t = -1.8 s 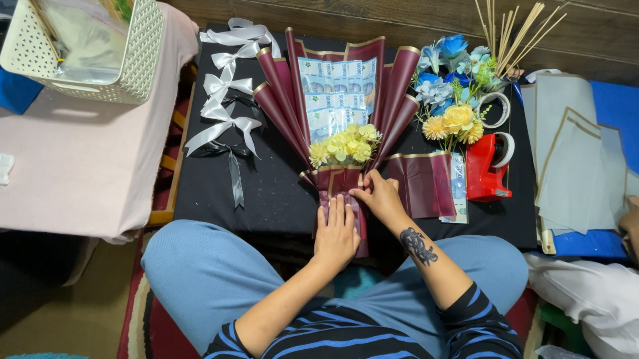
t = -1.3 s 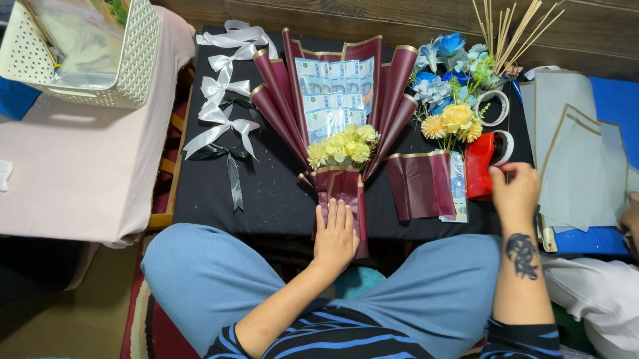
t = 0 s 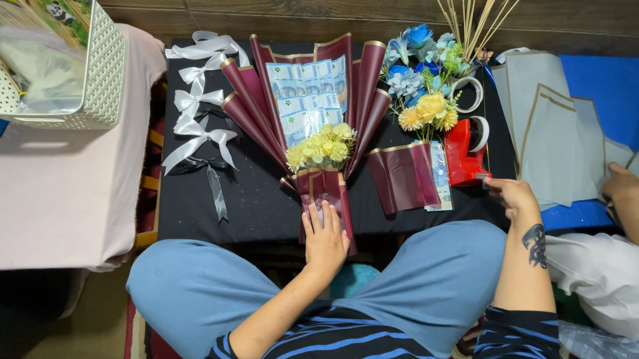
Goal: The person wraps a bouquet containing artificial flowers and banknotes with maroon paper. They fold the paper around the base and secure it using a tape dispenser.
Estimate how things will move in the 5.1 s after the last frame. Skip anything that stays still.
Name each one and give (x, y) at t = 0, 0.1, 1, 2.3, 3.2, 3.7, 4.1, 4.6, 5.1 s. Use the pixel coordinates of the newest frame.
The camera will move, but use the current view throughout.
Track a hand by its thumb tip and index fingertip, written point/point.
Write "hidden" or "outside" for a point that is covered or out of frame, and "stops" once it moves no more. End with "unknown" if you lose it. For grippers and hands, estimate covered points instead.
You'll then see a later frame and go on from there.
right hand: (484, 179)/(488, 181) (483, 183)/(483, 184) (354, 185)/(352, 184) (314, 200)/(315, 183) (311, 198)/(313, 180) (314, 195)/(311, 179) (317, 188)/(314, 175) (336, 190)/(348, 185) (330, 195)/(347, 185)

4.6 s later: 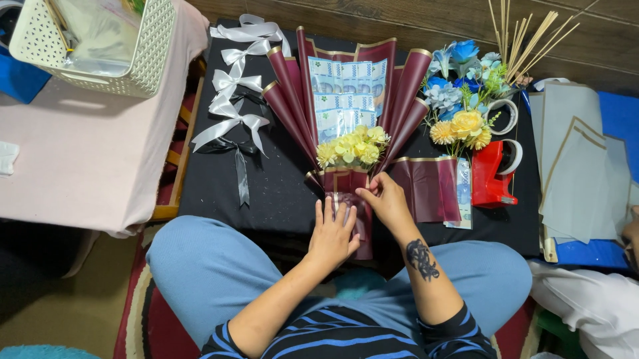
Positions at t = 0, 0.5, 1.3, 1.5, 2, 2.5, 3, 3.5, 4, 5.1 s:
small maroon wrapping paper sheet with gold edge: (426, 189) (426, 189) (426, 189) (426, 189) (426, 189) (426, 189) (428, 188) (427, 188) (407, 207) (389, 219)
left hand: (358, 236)/(354, 209) (355, 231)/(354, 208) (358, 233)/(345, 200) (359, 232)/(346, 200) (359, 230)/(351, 200) (367, 227)/(358, 197) (368, 239)/(354, 201) (377, 233)/(355, 202) (359, 214)/(353, 203) (366, 213)/(354, 208)
right hand: (359, 193)/(371, 191) (351, 197)/(369, 190) (356, 190)/(363, 187) (356, 190)/(364, 187) (384, 192)/(387, 189) (529, 184)/(534, 185) (443, 186)/(455, 189) (447, 187)/(452, 186) (435, 204)/(434, 200) (380, 206)/(376, 204)

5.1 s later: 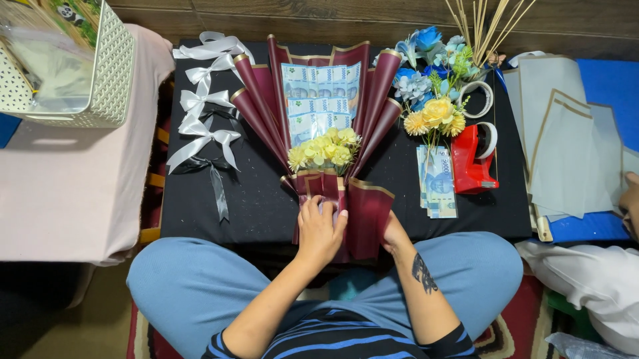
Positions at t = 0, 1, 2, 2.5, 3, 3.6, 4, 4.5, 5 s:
small maroon wrapping paper sheet with gold edge: (368, 217) (374, 201) (389, 189) stops
right hand: (360, 205)/(357, 203) (388, 198)/(400, 187) (487, 177)/(486, 177) (490, 180)/(493, 183) (484, 189)/(484, 187) (407, 184)/(408, 180) (341, 200)/(341, 197) stops

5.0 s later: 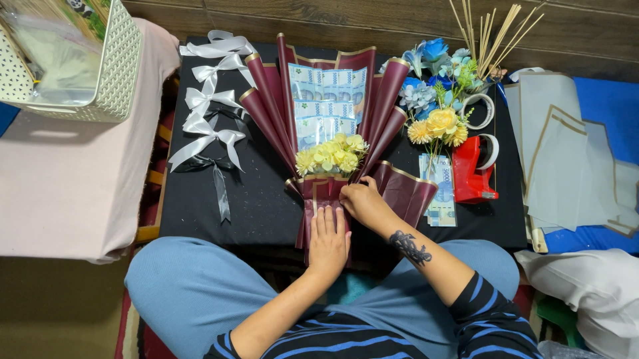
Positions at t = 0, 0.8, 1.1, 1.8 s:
small maroon wrapping paper sheet with gold edge: (402, 194) (402, 194) (402, 199) (436, 193)
left hand: (349, 233)/(339, 211) (348, 233)/(336, 212) (348, 230)/(337, 213) (383, 196)/(378, 184)
right hand: (343, 204)/(344, 201) (397, 185)/(413, 192) (415, 202)/(427, 212) (446, 194)/(458, 205)

